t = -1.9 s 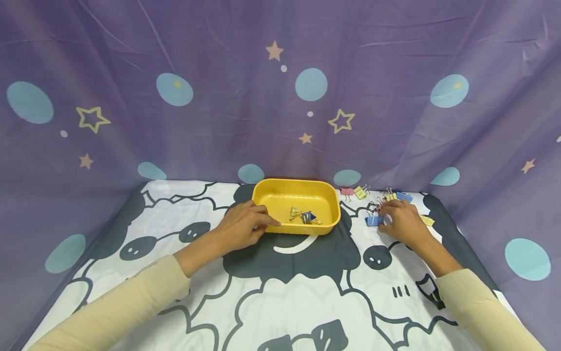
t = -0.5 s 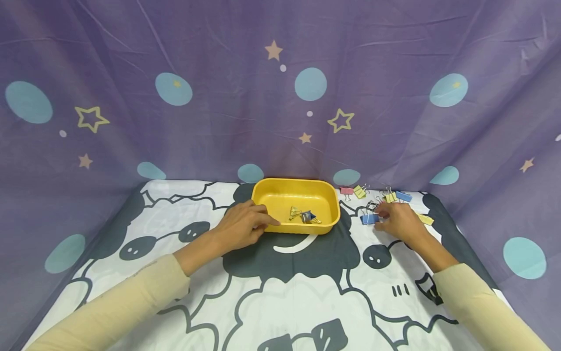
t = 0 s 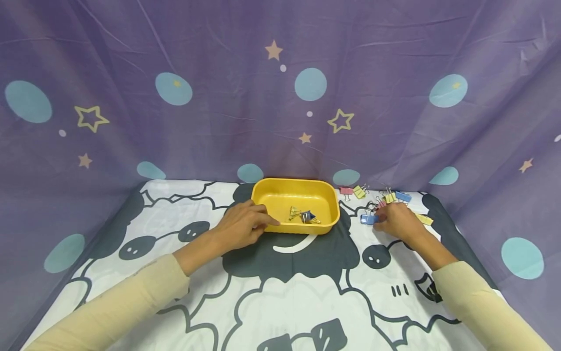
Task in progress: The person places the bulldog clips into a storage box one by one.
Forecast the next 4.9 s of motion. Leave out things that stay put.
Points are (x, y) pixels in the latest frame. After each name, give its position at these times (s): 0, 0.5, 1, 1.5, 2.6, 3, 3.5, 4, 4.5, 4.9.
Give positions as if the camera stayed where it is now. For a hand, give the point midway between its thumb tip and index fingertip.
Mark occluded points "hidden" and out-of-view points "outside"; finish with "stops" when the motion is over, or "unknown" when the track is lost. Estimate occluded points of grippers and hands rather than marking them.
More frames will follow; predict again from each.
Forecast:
large blue bulldog clip: (369, 219) (370, 220) (370, 213) (369, 209) (360, 203) (356, 200) (350, 194) (343, 190) (333, 187) (325, 186)
right hand: (368, 222) (367, 224) (367, 215) (366, 212) (357, 205) (355, 203) (348, 197) (342, 193) (332, 190) (324, 188)

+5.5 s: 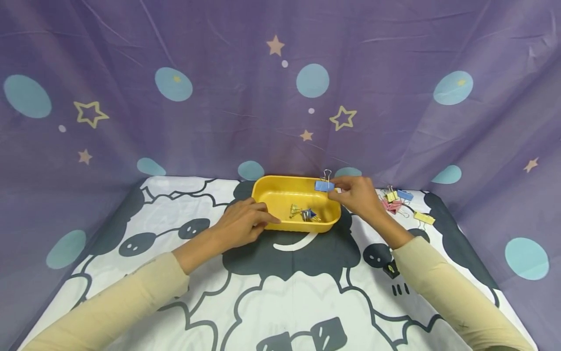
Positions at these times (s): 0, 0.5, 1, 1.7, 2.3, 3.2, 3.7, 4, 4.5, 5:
large blue bulldog clip: (324, 186) (322, 189) (313, 211) stops
right hand: (323, 188) (321, 189) (316, 191) (326, 191) (338, 193) (359, 194) (374, 194) (383, 195) (404, 199) (420, 204)

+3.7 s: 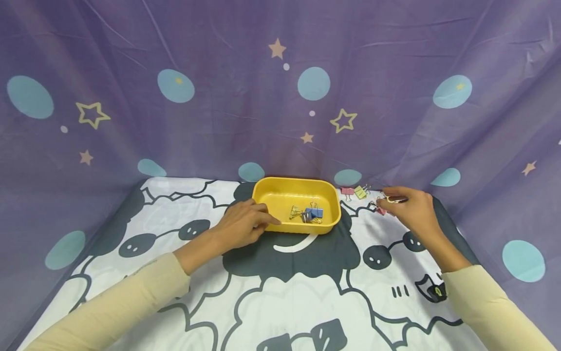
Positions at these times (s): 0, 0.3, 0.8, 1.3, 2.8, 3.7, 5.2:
right hand: (374, 196) (383, 197) (403, 201) (419, 206) (428, 222) (425, 224) (423, 221)

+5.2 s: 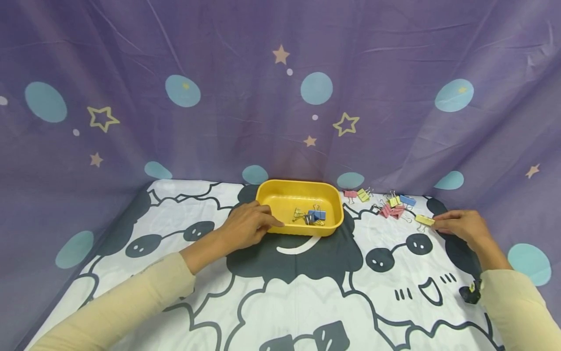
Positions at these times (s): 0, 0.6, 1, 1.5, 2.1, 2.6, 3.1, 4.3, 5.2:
large yellow bulldog clip: (424, 220) (420, 215) (415, 214) (420, 217) (431, 201) (426, 196) (415, 191) (380, 187) (351, 181)
right hand: (426, 223) (419, 219) (414, 217) (422, 219) (431, 205) (427, 199) (413, 194) (381, 190) (352, 185)

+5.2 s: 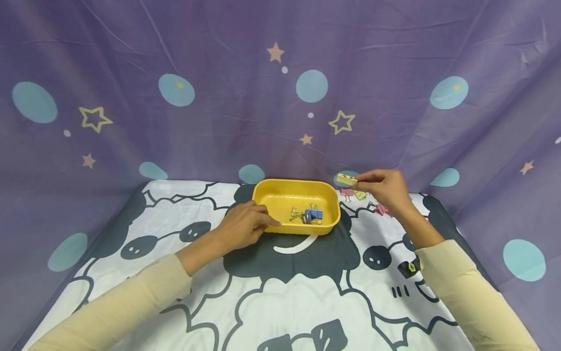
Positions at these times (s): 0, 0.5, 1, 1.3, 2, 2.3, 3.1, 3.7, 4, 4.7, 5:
large yellow bulldog clip: (347, 179) (330, 180) (312, 180) (305, 179) (302, 184) (302, 201) stops
right hand: (348, 183) (332, 182) (314, 181) (307, 181) (304, 185) (302, 188) (319, 185) (331, 183) (338, 185) (360, 195) (379, 193)

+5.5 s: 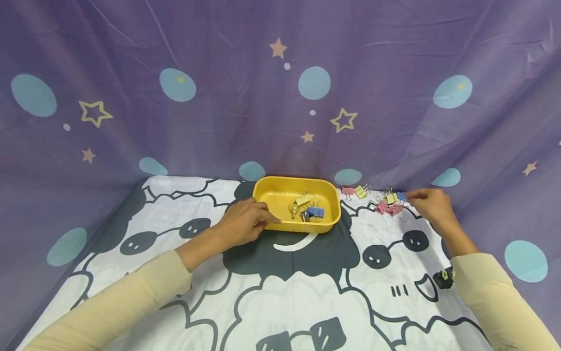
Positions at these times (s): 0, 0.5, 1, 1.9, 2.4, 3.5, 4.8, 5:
large pink bulldog clip: (396, 210) (396, 210) (399, 212) (395, 215) (395, 215) (388, 202) (357, 192) (351, 190)
right hand: (402, 197) (401, 207) (399, 213) (393, 217) (394, 215) (389, 202) (356, 192) (352, 192)

